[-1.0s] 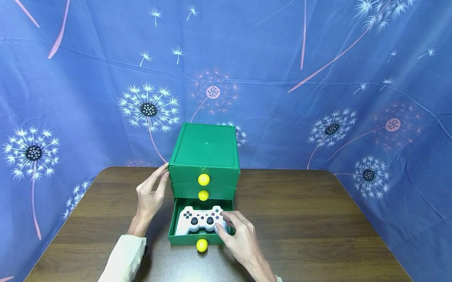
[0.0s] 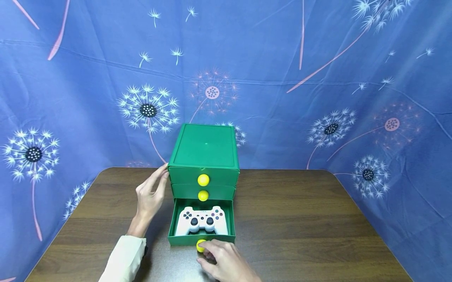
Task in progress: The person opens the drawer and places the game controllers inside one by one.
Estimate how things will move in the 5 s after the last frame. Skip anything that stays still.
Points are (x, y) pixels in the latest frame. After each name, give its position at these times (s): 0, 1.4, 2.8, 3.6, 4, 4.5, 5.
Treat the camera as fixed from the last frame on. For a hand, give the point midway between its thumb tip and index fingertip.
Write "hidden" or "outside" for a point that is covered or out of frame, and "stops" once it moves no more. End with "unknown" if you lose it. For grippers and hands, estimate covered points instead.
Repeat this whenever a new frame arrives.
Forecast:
green drawer with yellow knob: (202, 233) (202, 231) (202, 227) (202, 225) (202, 223) stops
right hand: (201, 260) (200, 250) (200, 243) (201, 240) (201, 238) (201, 235) (201, 233)

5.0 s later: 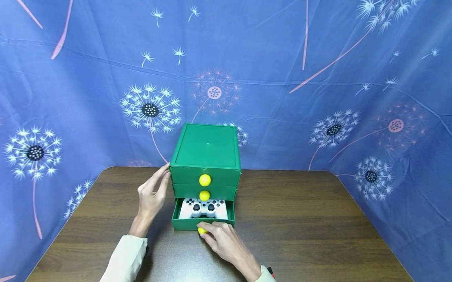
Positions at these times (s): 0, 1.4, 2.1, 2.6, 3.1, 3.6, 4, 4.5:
green drawer with yellow knob: (203, 220) (204, 214) (204, 211) (205, 209) (204, 208) stops
right hand: (202, 233) (203, 225) (203, 221) (203, 219) (203, 216) (204, 215) stops

